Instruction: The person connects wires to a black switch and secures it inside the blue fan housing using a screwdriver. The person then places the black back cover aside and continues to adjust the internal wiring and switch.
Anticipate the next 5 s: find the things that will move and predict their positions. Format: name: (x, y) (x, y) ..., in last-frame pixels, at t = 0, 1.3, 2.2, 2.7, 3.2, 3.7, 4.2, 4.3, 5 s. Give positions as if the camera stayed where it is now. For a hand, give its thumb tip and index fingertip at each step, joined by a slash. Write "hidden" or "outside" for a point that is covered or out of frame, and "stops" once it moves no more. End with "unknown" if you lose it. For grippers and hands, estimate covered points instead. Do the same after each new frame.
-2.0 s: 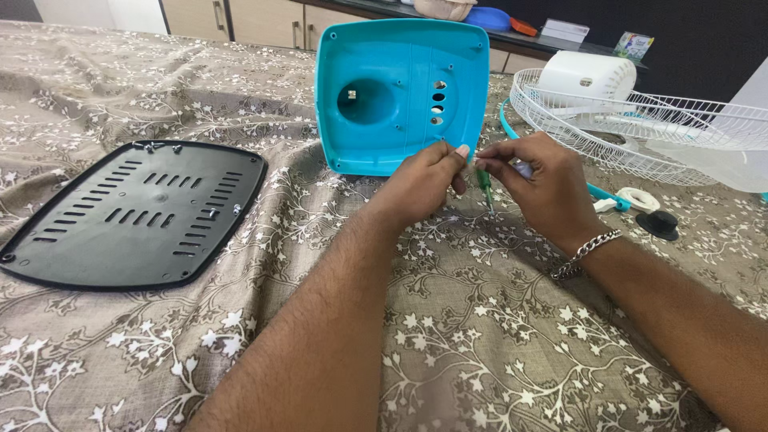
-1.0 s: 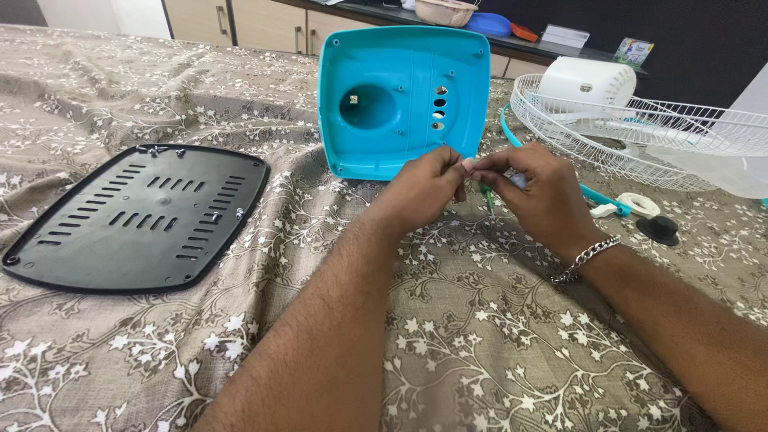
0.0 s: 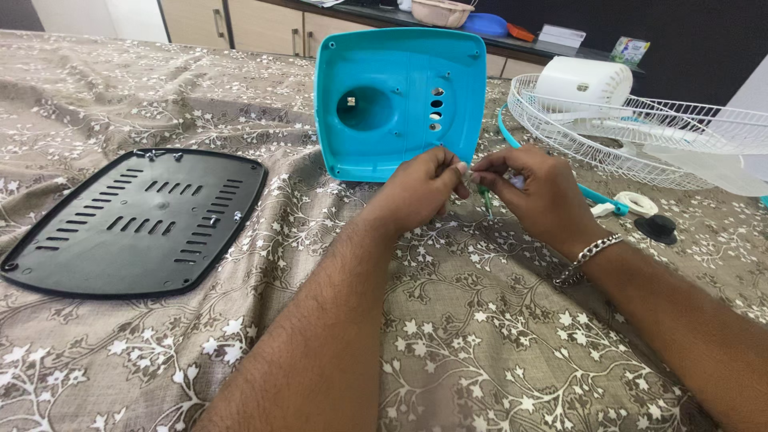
white cylindrical capacitor with wires: hidden (470, 198) (446, 170) (446, 154) (475, 170) (538, 148) (508, 178) (508, 177) (529, 162)
black switch with white push buttons: (517, 182) (517, 182) (522, 192) (498, 186) (455, 215) (463, 209) (461, 159) (462, 161) (469, 169)
left hand: (459, 170)/(459, 180) (494, 198)/(485, 183) (465, 159)/(450, 149) (455, 132)/(437, 131) (469, 153)/(468, 154) (485, 253)/(464, 169) (477, 192)/(467, 121) (478, 194)/(471, 123) (462, 155)/(460, 157)
right hand: (480, 183)/(478, 169) (497, 160)/(485, 157) (516, 185)/(531, 189) (506, 172)/(497, 171) (471, 191)/(479, 130) (527, 149)/(519, 134) (489, 168)/(480, 183) (486, 172)/(483, 181) (496, 165)/(503, 165)

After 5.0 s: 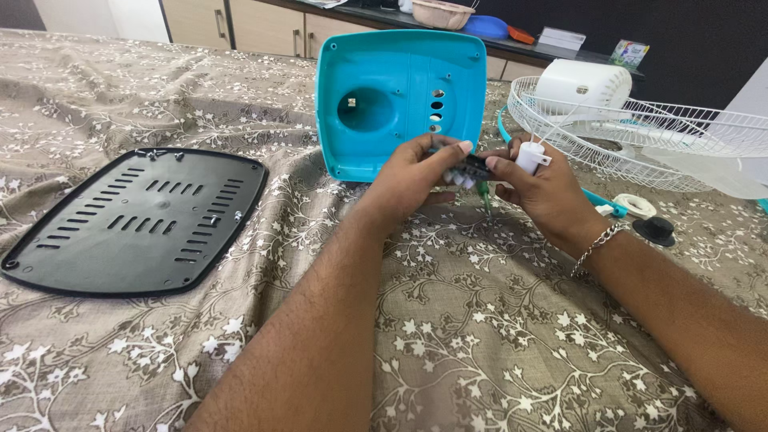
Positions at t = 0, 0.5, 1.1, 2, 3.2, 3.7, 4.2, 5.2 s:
white cylindrical capacitor with wires: (528, 161) (530, 156) (521, 188) (512, 200) (515, 195) (520, 199) (514, 200) (511, 195)
black switch with white push buttons: (468, 168) (457, 168) (437, 139) (452, 149) (459, 161) (481, 168) (461, 139) (507, 126)
left hand: (462, 154)/(460, 156) (470, 175)/(450, 154) (453, 139)/(429, 122) (461, 151)/(440, 121) (467, 155)/(439, 135) (480, 178)/(442, 140) (465, 142)/(429, 124) (486, 170)/(482, 160)
right hand: (495, 163)/(502, 164) (515, 141)/(506, 146) (519, 141)/(491, 155) (495, 154)/(479, 157) (502, 150)/(490, 155) (498, 163)/(492, 157) (504, 149)/(521, 138) (524, 140)/(499, 134)

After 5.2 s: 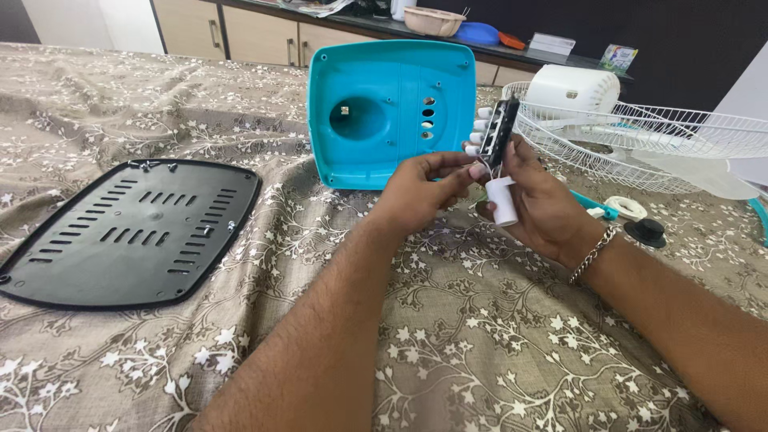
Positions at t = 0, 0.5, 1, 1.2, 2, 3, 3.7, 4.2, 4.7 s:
white cylindrical capacitor with wires: (502, 202) (479, 218) (481, 209) (472, 200) (445, 160) hidden hidden hidden hidden
black switch with white push buttons: (496, 134) (479, 151) (522, 113) (530, 110) (509, 146) (480, 173) (482, 165) stops
left hand: (477, 177)/(473, 168) (471, 191)/(471, 194) (493, 208)/(468, 175) (479, 223)/(469, 174) (441, 162)/(439, 159) (460, 175)/(464, 164) (461, 172)/(454, 173) stops
right hand: (512, 148)/(489, 142) (492, 172)/(471, 149) (537, 134)/(512, 130) (543, 127)/(521, 122) (528, 151)/(490, 144) (493, 159)/(470, 167) (495, 157)/(488, 146) (495, 153)/(482, 154) (495, 154)/(480, 156)

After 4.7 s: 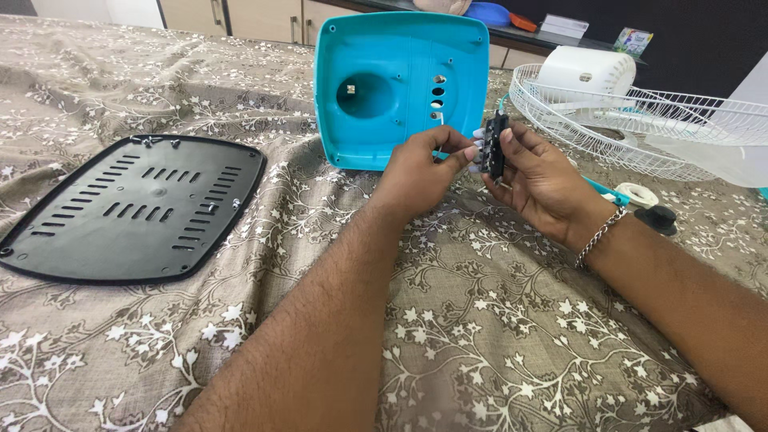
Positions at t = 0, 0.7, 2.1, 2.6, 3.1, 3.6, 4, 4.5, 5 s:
left hand: (475, 152)/(468, 151) (477, 156)/(470, 152) (493, 155)/(480, 151) (477, 154)/(475, 155) (481, 148)/(473, 154) (491, 160)/(476, 145) (484, 152)/(478, 151) (482, 132)/(483, 138) (486, 154)/(490, 142)
right hand: (507, 134)/(492, 136) (508, 135)/(495, 137) (512, 135)/(505, 131) (513, 131)/(500, 121) (506, 137)/(496, 121) (511, 130)/(502, 121) stops

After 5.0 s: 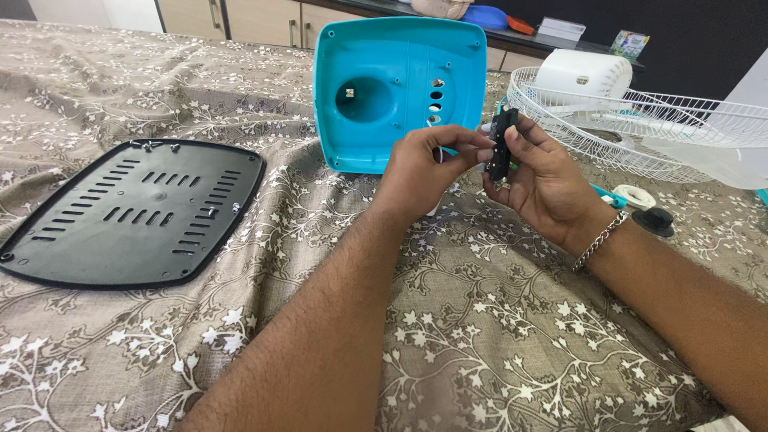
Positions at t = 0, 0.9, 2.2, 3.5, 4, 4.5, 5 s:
left hand: (485, 156)/(488, 145) (491, 151)/(485, 147) (485, 144)/(482, 151) (485, 158)/(484, 150) (483, 160)/(478, 159) (487, 168)/(482, 159) (482, 165)/(478, 152)

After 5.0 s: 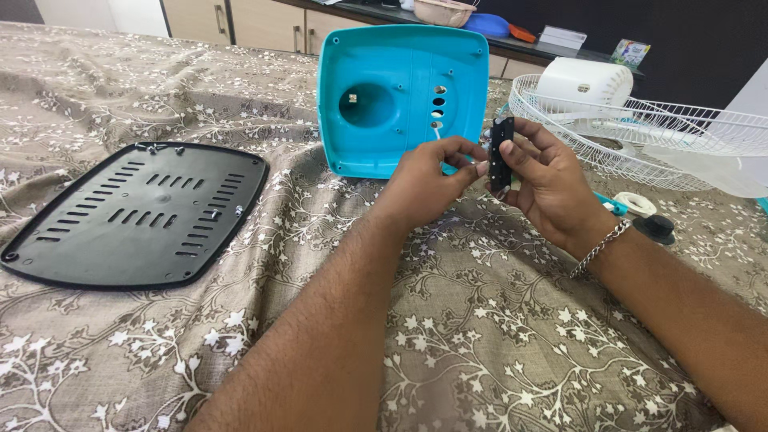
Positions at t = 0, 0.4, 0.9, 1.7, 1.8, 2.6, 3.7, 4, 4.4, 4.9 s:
left hand: (485, 171)/(480, 158) (477, 165)/(441, 132) (478, 156)/(474, 155) (478, 157)/(469, 162) (484, 167)/(471, 168) (485, 171)/(463, 173) (490, 175)/(472, 158) (479, 162)/(469, 158) (484, 170)/(469, 165) (483, 174)/(468, 167)

